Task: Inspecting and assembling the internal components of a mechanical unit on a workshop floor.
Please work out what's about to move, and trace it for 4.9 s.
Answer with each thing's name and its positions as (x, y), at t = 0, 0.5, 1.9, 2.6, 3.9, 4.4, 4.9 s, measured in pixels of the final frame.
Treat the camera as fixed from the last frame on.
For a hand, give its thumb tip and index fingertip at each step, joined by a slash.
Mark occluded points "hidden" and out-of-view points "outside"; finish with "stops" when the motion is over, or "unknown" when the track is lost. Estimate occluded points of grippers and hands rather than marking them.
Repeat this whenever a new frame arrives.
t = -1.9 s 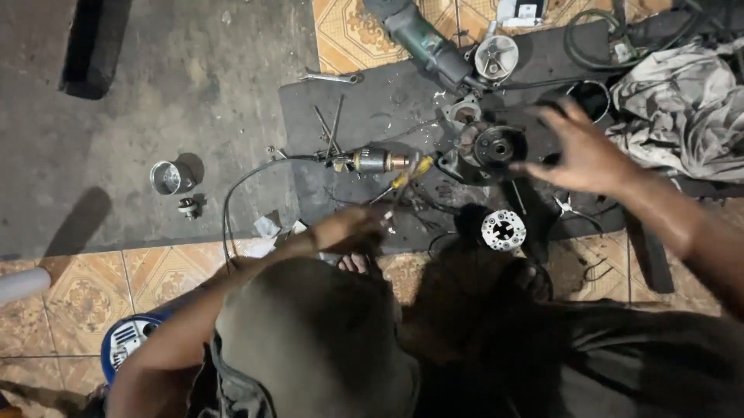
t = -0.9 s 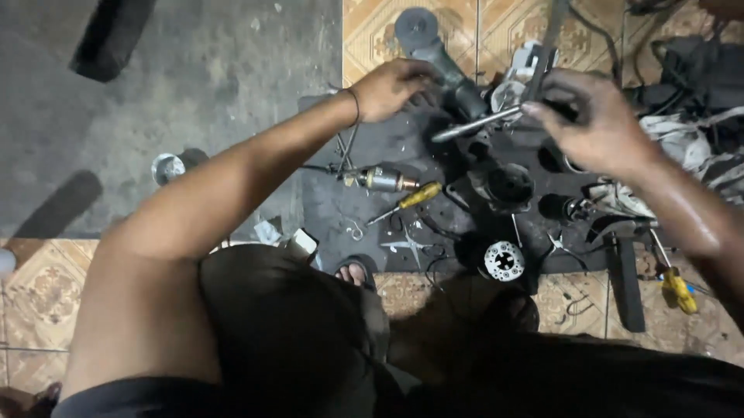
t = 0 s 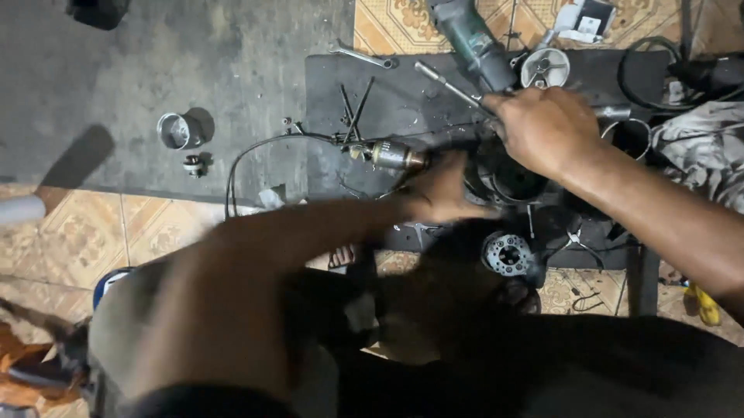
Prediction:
Y-shaped socket wrench: (493, 115) (502, 121) (542, 166) (553, 166) (568, 148) (552, 134) (572, 145)
round metal gear cover with bearing: (517, 178) (525, 207) (517, 232) (510, 217) (531, 229) stops
starter motor drive housing with gears: (487, 170) (498, 191) (492, 207) (478, 195) (506, 222) stops
left hand: (498, 221)/(473, 165) (548, 241)/(491, 170) (531, 262)/(541, 224) (534, 247)/(540, 215) (557, 177)/(558, 161) (548, 170)/(562, 161) (553, 163)/(559, 150)
right hand: (511, 130)/(498, 113) (512, 130)/(520, 113) (543, 152)/(561, 153) (518, 170)/(520, 182) (536, 133)/(503, 109) (586, 167)/(558, 138) (523, 169)/(529, 141)

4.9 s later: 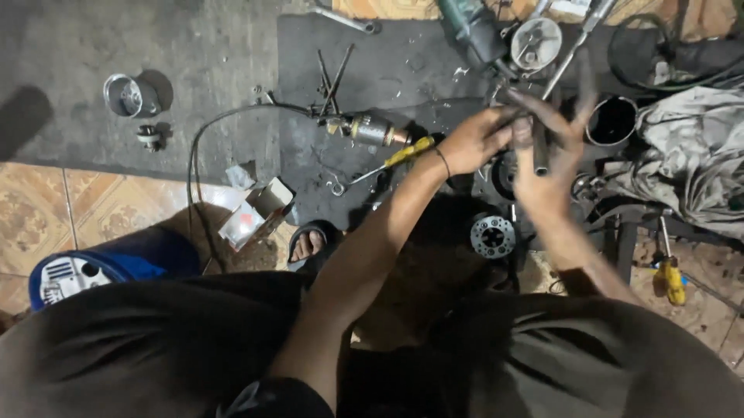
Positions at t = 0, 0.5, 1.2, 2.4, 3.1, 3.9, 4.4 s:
Y-shaped socket wrench: (541, 107) (554, 121) (546, 123) (577, 114) (509, 108) (538, 121) (528, 127)
left hand: (520, 132)/(524, 119) (522, 135)/(526, 137) (535, 136)/(538, 109) (557, 154)/(550, 120) (518, 139)/(532, 130) (526, 144)/(525, 151) (524, 148)/(524, 152)
right hand: (499, 124)/(504, 95) (549, 79)/(521, 47) (609, 176)/(591, 154) (616, 119)/(600, 100) (514, 83)/(509, 111) (571, 96)/(594, 92) (549, 92)/(571, 125)

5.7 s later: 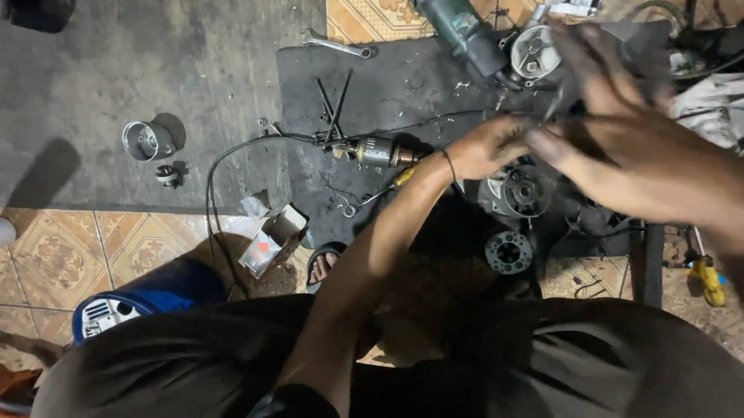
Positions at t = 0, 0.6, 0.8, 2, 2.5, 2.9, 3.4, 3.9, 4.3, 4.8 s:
Y-shaped socket wrench: (551, 118) (536, 120) (531, 119) (508, 111) (365, 61) (291, 129) (332, 149) stops
round metal gear cover with bearing: (524, 190) (524, 190) (524, 190) (524, 190) (518, 168) (571, 161) (578, 153) (549, 149) (563, 131) (569, 148)
left hand: (531, 148)/(531, 149) (531, 146)/(527, 156) (514, 153)/(520, 144) (509, 133)/(511, 124) (380, 83)/(380, 77) (297, 139)/(289, 132) (322, 165)/(271, 168) (502, 162)/(502, 135) (518, 170)/(504, 143) (482, 150)/(487, 144)
right hand: (560, 134)/(583, 166) (571, 118)/(606, 153) (521, 120)/(573, 176) (527, 203)/(559, 165) (495, 192)/(518, 149) (567, 198)/(563, 133) (594, 197)/(560, 121) (572, 180)/(533, 107) (536, 163)/(570, 100) (531, 185)/(541, 106)

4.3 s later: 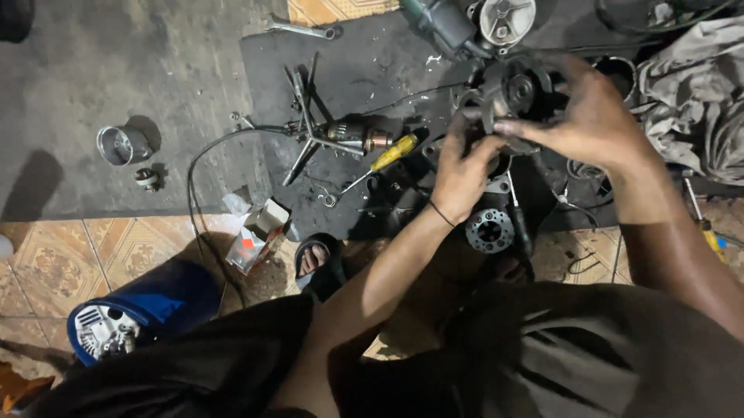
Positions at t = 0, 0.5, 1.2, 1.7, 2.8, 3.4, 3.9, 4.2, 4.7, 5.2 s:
round metal gear cover with bearing: (517, 91) (524, 109) (487, 135) (472, 137) (478, 137) (465, 142) (524, 109) (488, 125) (486, 142) (476, 147)
starter motor drive housing with gears: (481, 151) (481, 151) (481, 151) (481, 151) (486, 129) (481, 104) (470, 123) (473, 124) (473, 115) (482, 105)
left hand: (492, 142)/(479, 116) (452, 124)/(458, 117) (419, 126)/(426, 105) (418, 123)/(432, 103) (471, 82)/(471, 81) (454, 77)/(454, 88) (443, 78)/(451, 70) (447, 77)/(454, 74) (466, 90)/(465, 79) (480, 102)/(460, 67)
right hand: (508, 133)/(541, 63) (507, 157)/(513, 73) (508, 182)/(475, 98) (502, 181)/(476, 99) (515, 183)/(489, 102) (493, 183)/(480, 96) (527, 151)/(546, 53) (505, 168)/(511, 75) (499, 185)/(494, 98) (496, 189)/(496, 104)

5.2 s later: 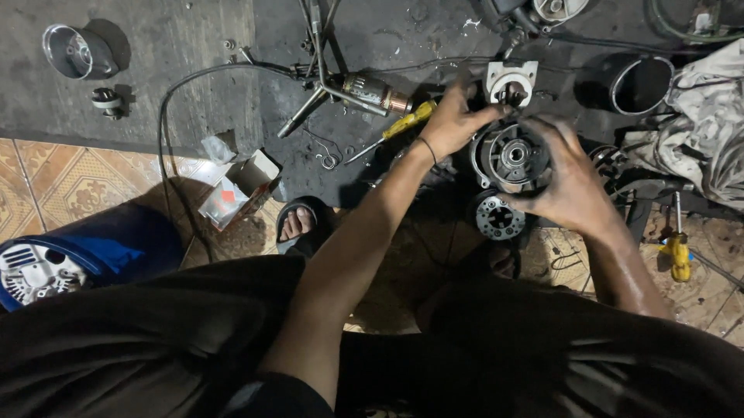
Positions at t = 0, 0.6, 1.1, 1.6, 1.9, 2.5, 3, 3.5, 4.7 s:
round metal gear cover with bearing: (516, 154) (510, 152) (514, 151) (513, 152) (514, 152) (498, 156) (513, 133) (659, 122) (720, 96)
starter motor drive housing with gears: (503, 118) (503, 116) (507, 113) (506, 116) (504, 119) (491, 121) (506, 93) (593, 102) (650, 102)
left hand: (507, 115)/(488, 77) (504, 113)/(485, 72) (510, 113)/(489, 74) (510, 113)/(487, 77) (508, 115)/(482, 81) (487, 106)/(459, 75) (495, 71)/(482, 54) (591, 33)/(587, 13) (654, 47)/(622, 26)
right hand: (504, 203)/(526, 119) (498, 200)/(522, 122) (504, 200)/(527, 119) (505, 200)/(519, 118) (505, 199)/(516, 119) (494, 199)/(497, 126) (503, 179)/(534, 100) (599, 171)/(701, 85) (690, 114)/(733, 93)

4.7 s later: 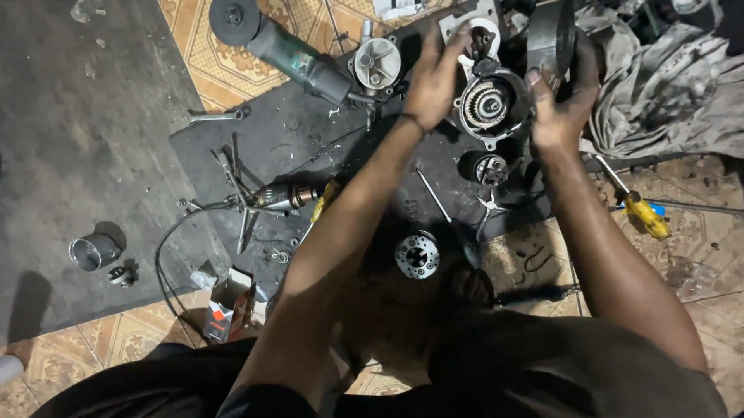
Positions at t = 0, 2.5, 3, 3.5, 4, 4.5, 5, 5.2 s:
round metal gear cover with bearing: (550, 44) hidden hidden hidden (483, 245) (487, 237) (473, 231) (465, 225)
starter motor drive housing with gears: (482, 84) (551, 244) (574, 359) (449, 261) (447, 243) (448, 244) (434, 236) (425, 240)
left hand: (457, 37)/(443, 20) (526, 275)/(483, 245) (524, 386)/(463, 312) (450, 305)/(398, 248) (449, 291)/(432, 228) (436, 269)/(430, 225) (433, 281)/(429, 232) (430, 278)/(428, 233)

